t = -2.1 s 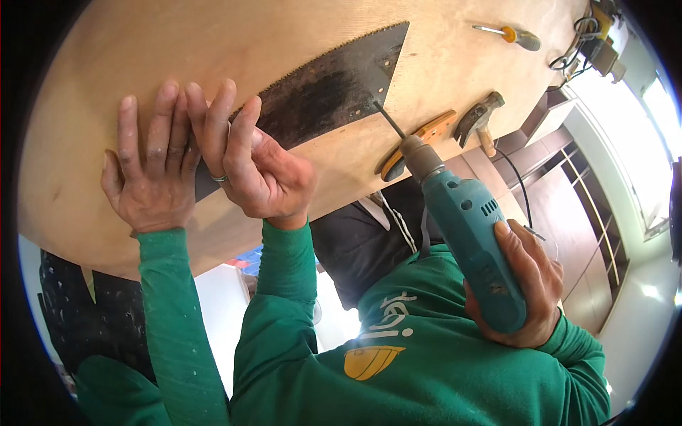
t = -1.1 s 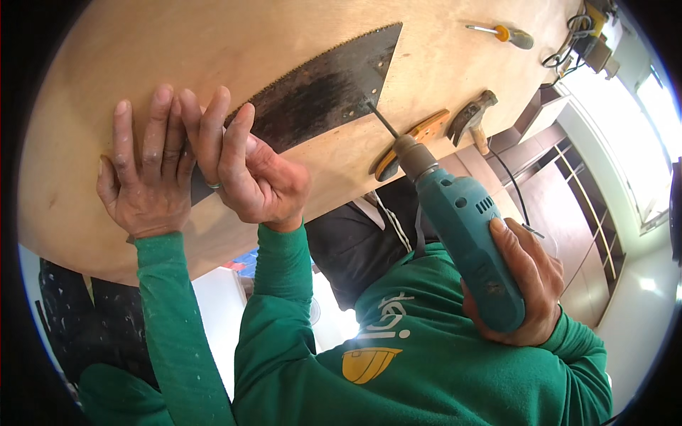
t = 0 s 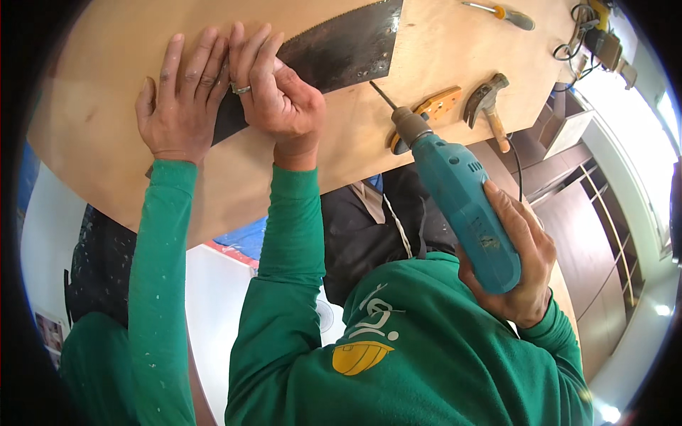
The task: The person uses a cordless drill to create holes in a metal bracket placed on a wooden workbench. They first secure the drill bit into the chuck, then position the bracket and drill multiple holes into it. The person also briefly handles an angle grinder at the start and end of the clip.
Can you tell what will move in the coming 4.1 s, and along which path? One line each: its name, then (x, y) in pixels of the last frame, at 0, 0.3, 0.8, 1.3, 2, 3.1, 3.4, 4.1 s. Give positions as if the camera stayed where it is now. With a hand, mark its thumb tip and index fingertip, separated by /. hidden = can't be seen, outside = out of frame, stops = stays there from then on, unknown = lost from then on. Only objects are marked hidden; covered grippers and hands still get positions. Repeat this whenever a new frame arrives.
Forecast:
teal electric drill: (458, 195) (452, 189) (447, 187) (436, 195) (440, 194) (441, 189) (448, 181) (439, 192)
left hand: (271, 63)/(279, 32) (273, 59)/(277, 33) (273, 61)/(281, 32) (262, 74)/(271, 42) (263, 75)/(272, 45) (267, 75)/(274, 47) (266, 77)/(274, 48) (260, 77)/(270, 45)
right hand: (472, 252)/(490, 183) (469, 250)/(483, 178) (463, 248)/(476, 175) (457, 266)/(458, 183) (455, 266)/(467, 178) (464, 271)/(465, 168) (477, 266)/(474, 154) (455, 263)/(466, 176)

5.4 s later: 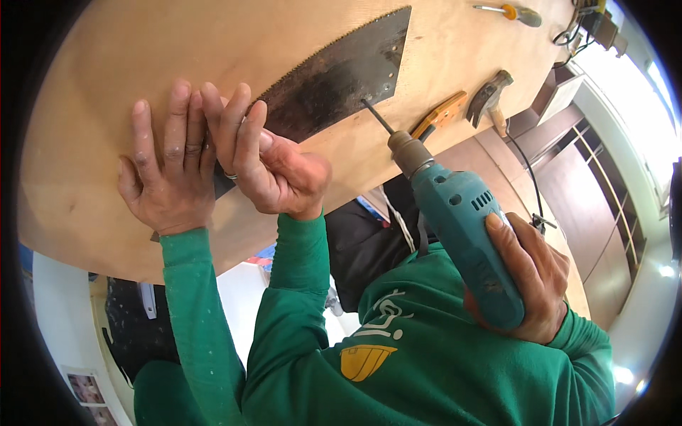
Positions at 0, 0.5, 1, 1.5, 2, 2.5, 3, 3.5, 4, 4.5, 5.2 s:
teal electric drill: (460, 224) (490, 226) (482, 203) (474, 208) (476, 208) (485, 203) (485, 207) (483, 210) (476, 224) (462, 212) (458, 224)
left hand: (255, 136)/(253, 95) (270, 109)/(267, 68) (271, 109)/(262, 69) (271, 118)/(263, 80) (266, 116)/(258, 79) (267, 121)/(257, 82) (267, 120)/(262, 82) (267, 122)/(264, 85) (272, 114)/(258, 71) (263, 117)/(249, 77) (264, 125)/(262, 85)
right hand: (478, 284)/(491, 215) (497, 269)/(523, 216) (492, 253)/(511, 191) (487, 265)/(502, 199) (489, 265)/(509, 197) (498, 256)/(519, 186) (499, 264)/(518, 192) (495, 259)/(515, 193) (485, 266)/(503, 214) (473, 257)/(489, 206) (482, 285)/(485, 218)

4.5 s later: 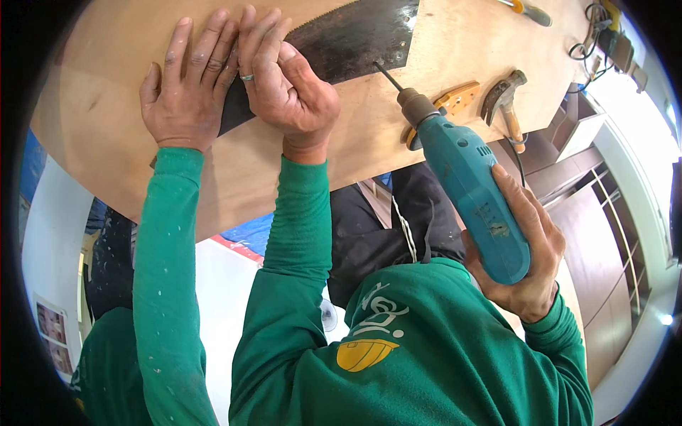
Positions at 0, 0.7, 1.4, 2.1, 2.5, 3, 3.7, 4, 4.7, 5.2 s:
teal electric drill: (467, 181) (461, 182) (460, 187) (471, 180) (465, 183) (507, 240) (495, 233) (491, 231) (498, 221) (504, 156)
dark metal saw blade: (336, 45) (338, 37) (342, 36) (343, 32) (344, 37) (342, 39) (317, 33) (316, 25) (324, 64) (331, 63)
left hand: (285, 48)/(282, 16) (284, 57)/(291, 23) (286, 58)/(294, 23) (288, 61)/(298, 28) (293, 58)/(301, 28) (339, 53)/(302, 13) (300, 69)/(295, 26) (296, 69)/(288, 31) (297, 47)/(295, 25) (269, 30)/(219, 20)
right hand: (476, 244)/(495, 167) (485, 267)/(490, 161) (474, 266)/(493, 168) (492, 263)/(505, 156) (477, 263)/(493, 157) (500, 280)/(535, 235) (487, 266)/(514, 230) (485, 265)/(508, 229) (492, 258)/(519, 216) (501, 206)/(533, 143)

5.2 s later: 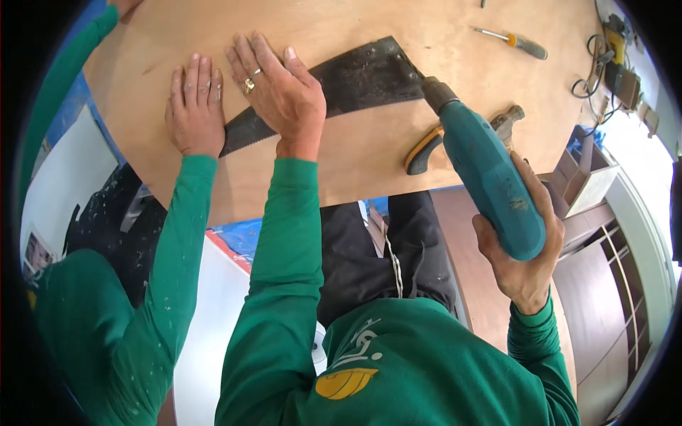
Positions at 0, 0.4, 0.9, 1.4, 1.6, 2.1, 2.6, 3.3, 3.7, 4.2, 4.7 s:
teal electric drill: (485, 170) (479, 156) (465, 158) (467, 154) (466, 145) (473, 137) (463, 140) (462, 150) (457, 143) (471, 138) (459, 143)
dark metal saw blade: (341, 85) (340, 83) (343, 79) (339, 76) (339, 74) (338, 72) (341, 71) stops
left hand: (293, 51)/(256, 35) (294, 50)/(256, 33) (289, 48)/(247, 40) (275, 57)/(248, 49) (274, 57)/(249, 50) (269, 60)/(251, 48) stops
right hand: (483, 222)/(513, 156) (478, 211)/(505, 135) (475, 242)/(491, 130) (483, 255)/(491, 121) (490, 250)/(487, 106) (500, 242)/(498, 91) (486, 246)/(484, 95) (483, 251)/(491, 111) (483, 244)/(481, 101) (500, 248)/(495, 90) (475, 247)/(488, 99)

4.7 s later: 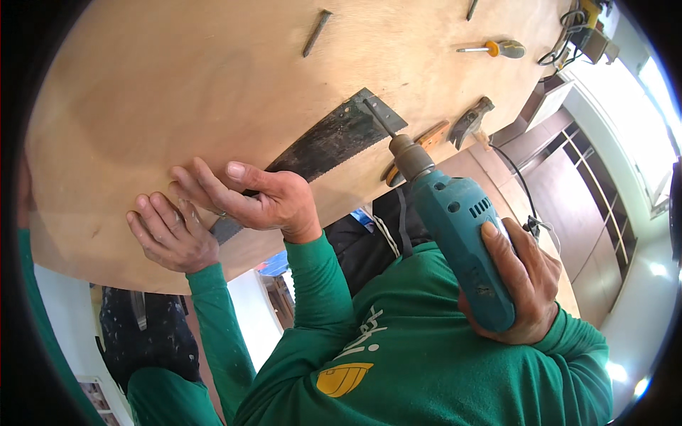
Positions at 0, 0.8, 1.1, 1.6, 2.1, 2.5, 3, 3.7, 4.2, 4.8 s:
teal electric drill: (456, 227) (464, 224) (458, 227) (486, 245) (458, 229) (452, 230) (431, 238) (438, 233) (459, 236) (439, 246)
dark metal saw blade: (319, 147) (318, 147) (320, 145) (316, 151) (318, 153) (317, 156) (314, 157) stops
left hand: (229, 167)/(192, 154) (229, 168)/(192, 155) (230, 167)/(193, 156) (229, 151)/(189, 145) (232, 151)/(190, 144) (234, 152)/(190, 144) (231, 165)/(193, 151) stops
right hand: (470, 289)/(489, 223) (481, 288)/(495, 214) (472, 286)/(490, 219) (491, 285)/(515, 239) (468, 268)/(481, 217) (463, 267)/(478, 220) (453, 284)/(452, 243) (453, 285)/(461, 237) (481, 281)/(482, 224) (464, 299)/(461, 245)

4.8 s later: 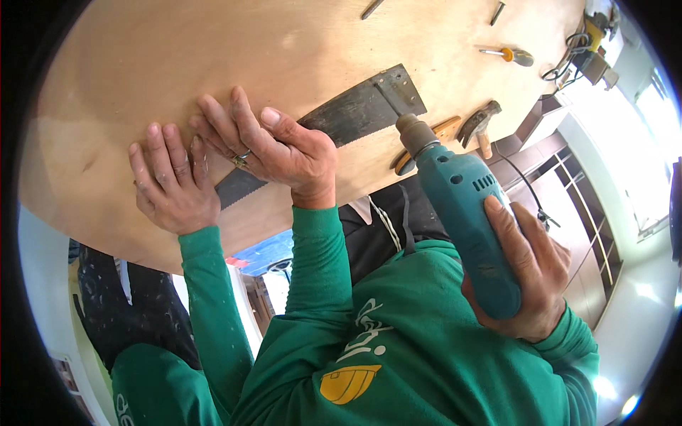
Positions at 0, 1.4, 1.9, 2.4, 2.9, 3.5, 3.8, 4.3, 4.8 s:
teal electric drill: (464, 211) (480, 206) (459, 213) (470, 208) (475, 208) (474, 207) (477, 209) (475, 216) (499, 237)
left hand: (265, 111)/(233, 87) (263, 110)/(231, 86) (264, 113)/(232, 85) (260, 111)/(229, 87) (261, 110)/(231, 83) (261, 105)/(230, 78) (260, 110)/(230, 85) (264, 110)/(232, 87) (277, 97)/(237, 82)
right hand: (482, 273)/(492, 199) (495, 259)/(505, 183) (477, 271)/(488, 200) (484, 264)/(498, 191) (490, 260)/(504, 185) (482, 260)/(501, 189) (479, 269)/(502, 190) (481, 268)/(496, 190) (495, 269)/(525, 232)

